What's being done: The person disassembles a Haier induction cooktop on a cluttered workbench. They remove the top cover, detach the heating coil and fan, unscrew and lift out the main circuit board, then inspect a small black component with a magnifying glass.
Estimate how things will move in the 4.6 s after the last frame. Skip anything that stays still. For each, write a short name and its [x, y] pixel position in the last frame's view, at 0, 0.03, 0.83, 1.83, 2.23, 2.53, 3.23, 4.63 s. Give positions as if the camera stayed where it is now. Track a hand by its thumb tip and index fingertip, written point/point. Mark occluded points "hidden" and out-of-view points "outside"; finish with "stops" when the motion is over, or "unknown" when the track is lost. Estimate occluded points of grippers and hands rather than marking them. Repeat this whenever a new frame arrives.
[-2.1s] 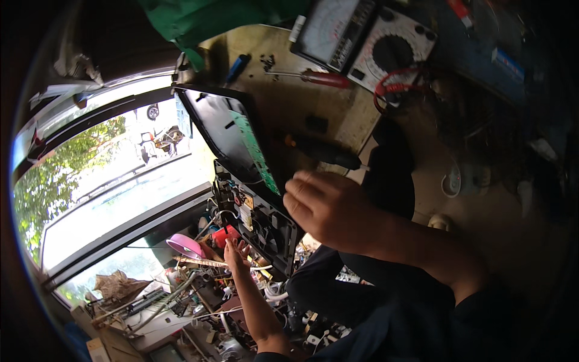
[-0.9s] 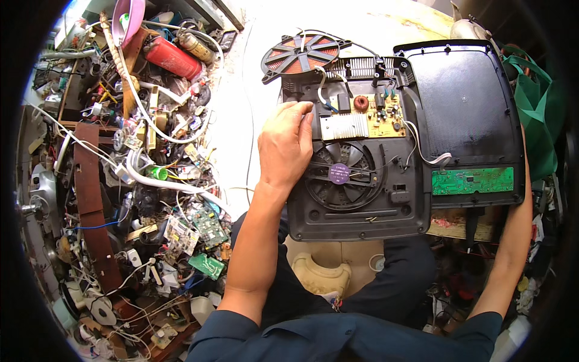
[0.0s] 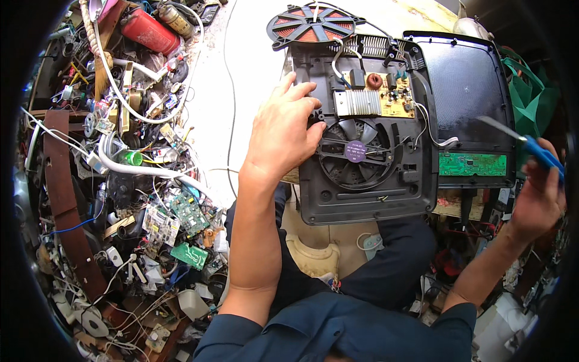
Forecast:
blue-handled screwdriver: [534, 148] [523, 145] [385, 88] [349, 76] [359, 73] [355, 77] [357, 75] [355, 80]
left hand: [317, 123]/[316, 105] [317, 124]/[316, 106] [336, 115]/[329, 94] [335, 114]/[329, 94] [336, 113]/[332, 89] [339, 112]/[337, 89] [338, 100]/[337, 87] [334, 99]/[333, 91]
right hand: [552, 173]/[554, 142] [545, 167]/[549, 134] [389, 89]/[390, 55] [343, 83]/[336, 60] [357, 78]/[358, 57] [349, 82]/[353, 63] [358, 76]/[355, 57] [377, 91]/[375, 81]

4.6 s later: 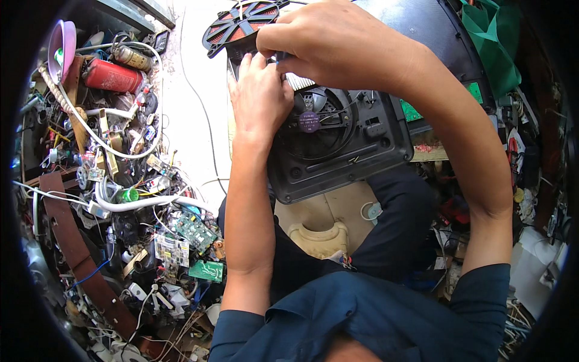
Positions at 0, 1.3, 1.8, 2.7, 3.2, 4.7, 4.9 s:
blue-handled screwdriver: [280, 57] [460, 139] [462, 144] hidden hidden hidden hidden
white ribbon cable: [390, 86] [390, 86] [390, 86] [390, 86] [370, 63] hidden hidden
left hand: [281, 82]/[279, 74] [423, 174]/[425, 173] [425, 133]/[425, 132] [353, 149]/[353, 150] [281, 84]/[272, 85] [312, 90]/[313, 82] [308, 87]/[314, 79]
right hand: [298, 59]/[295, 50] [458, 146]/[465, 143] [463, 157]/[472, 153] [419, 142]/[424, 133] [377, 55]/[376, 50] [360, 59]/[366, 62] [360, 57]/[365, 60]

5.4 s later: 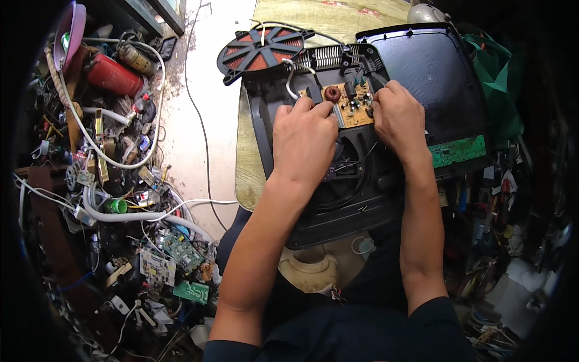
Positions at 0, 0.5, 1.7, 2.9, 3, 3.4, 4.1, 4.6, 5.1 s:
white ribbon cable: hidden hidden [399, 134] [380, 109] [379, 108] [376, 109] [420, 116] [389, 98] [396, 94]
left hand: [326, 127]/[329, 123] [329, 130]/[329, 128] [322, 129]/[328, 125] [333, 129]/[333, 118] [334, 128]/[334, 118] [334, 128]/[333, 117] [329, 126]/[332, 120] [328, 133]/[333, 107] [280, 99]/[281, 85]
right hand: [378, 99]/[383, 102] [379, 98]/[382, 99] [449, 101]/[449, 92] [387, 108]/[386, 103] [384, 108]/[386, 105] [382, 104]/[386, 105] [422, 101]/[423, 100] [402, 115]/[393, 103] [403, 115]/[405, 103]

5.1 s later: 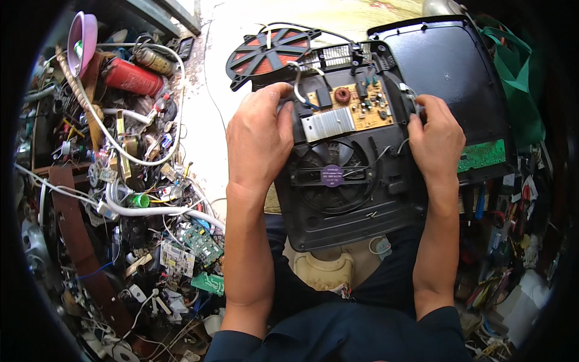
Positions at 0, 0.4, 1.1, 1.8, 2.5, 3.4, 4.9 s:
main circuit board with heatsink: [348, 109] [348, 109] [348, 109] [348, 109] [351, 110] [345, 109] [494, 170]
black power cord: [337, 35] [337, 35] [337, 35] [337, 35] [337, 35] [332, 35] outside
left hand: [287, 104]/[287, 90] [319, 146]/[305, 120] [316, 142]/[307, 119] [320, 141]/[313, 111] [318, 135]/[311, 104] [321, 131]/[311, 103] [249, 220]/[280, 8]
right hand: [418, 117]/[420, 104] [420, 117]/[420, 105] [415, 116]/[417, 106] [416, 117]/[416, 106] [404, 119]/[415, 113] [337, 44]/[340, 41] unknown

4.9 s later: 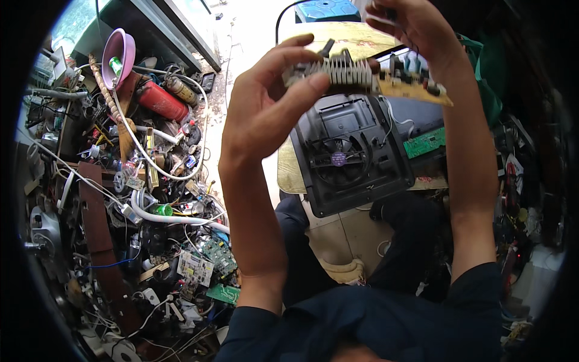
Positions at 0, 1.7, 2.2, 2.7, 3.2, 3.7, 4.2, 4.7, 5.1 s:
main circuit board with heatsink: [373, 80] [373, 152] [374, 151] [372, 151] [371, 151] [374, 149] [376, 151] [380, 157] [384, 159]
round copper heating coil: hidden [347, 184] [339, 151] stops
black power cord: [303, 3] [339, 89] stops
left hand: [325, 78]/[320, 57] [332, 127]/[347, 153] [332, 128]/[349, 150] [331, 129]/[343, 152] [330, 134]/[336, 154] [332, 142]/[334, 155] [335, 147]/[335, 159] [344, 170]/[338, 166] [346, 180]/[340, 169]
right hand: [383, 1]/[372, 0] [404, 172]/[404, 154] [404, 171]/[405, 154] [407, 166]/[409, 148] [409, 163]/[410, 148] [410, 159]/[411, 146] stops

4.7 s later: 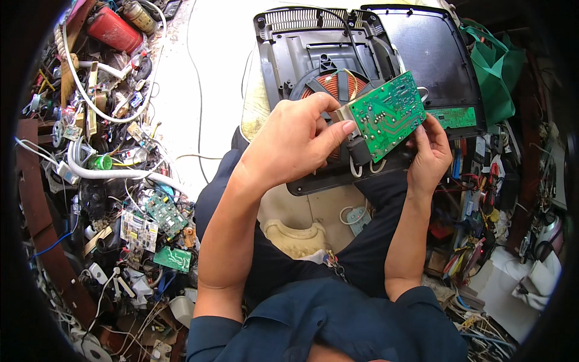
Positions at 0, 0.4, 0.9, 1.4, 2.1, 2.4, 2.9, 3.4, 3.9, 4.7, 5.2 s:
main circuit board with heatsink: [384, 117] [389, 121] [388, 122] [385, 117] [378, 112] [385, 120] [404, 131] [417, 147] [417, 152] [373, 112] [458, 202]
grey headlamp with blue strap: hidden hidden hidden hidden [479, 222] [475, 217] [476, 226] [463, 256] [468, 265] [464, 284] [453, 286]
left hand: [349, 126]/[336, 118] [350, 141]/[340, 123] [347, 146]/[341, 129] [325, 136]/[327, 121] [313, 131]/[310, 110] [320, 140]/[319, 120] [344, 150]/[343, 135] [366, 173]/[365, 159] [368, 180]/[364, 167] [319, 116]/[311, 109] [402, 285]/[406, 229]
right hand: [420, 125]/[425, 112] [420, 125]/[424, 112] [419, 124]/[423, 111] [418, 130]/[424, 118] [476, 215]/[480, 227] [468, 215]/[476, 218] [472, 235]/[485, 228] [452, 271]/[498, 249] [452, 288]/[508, 262] [451, 298]/[494, 279] [431, 294]/[451, 299]

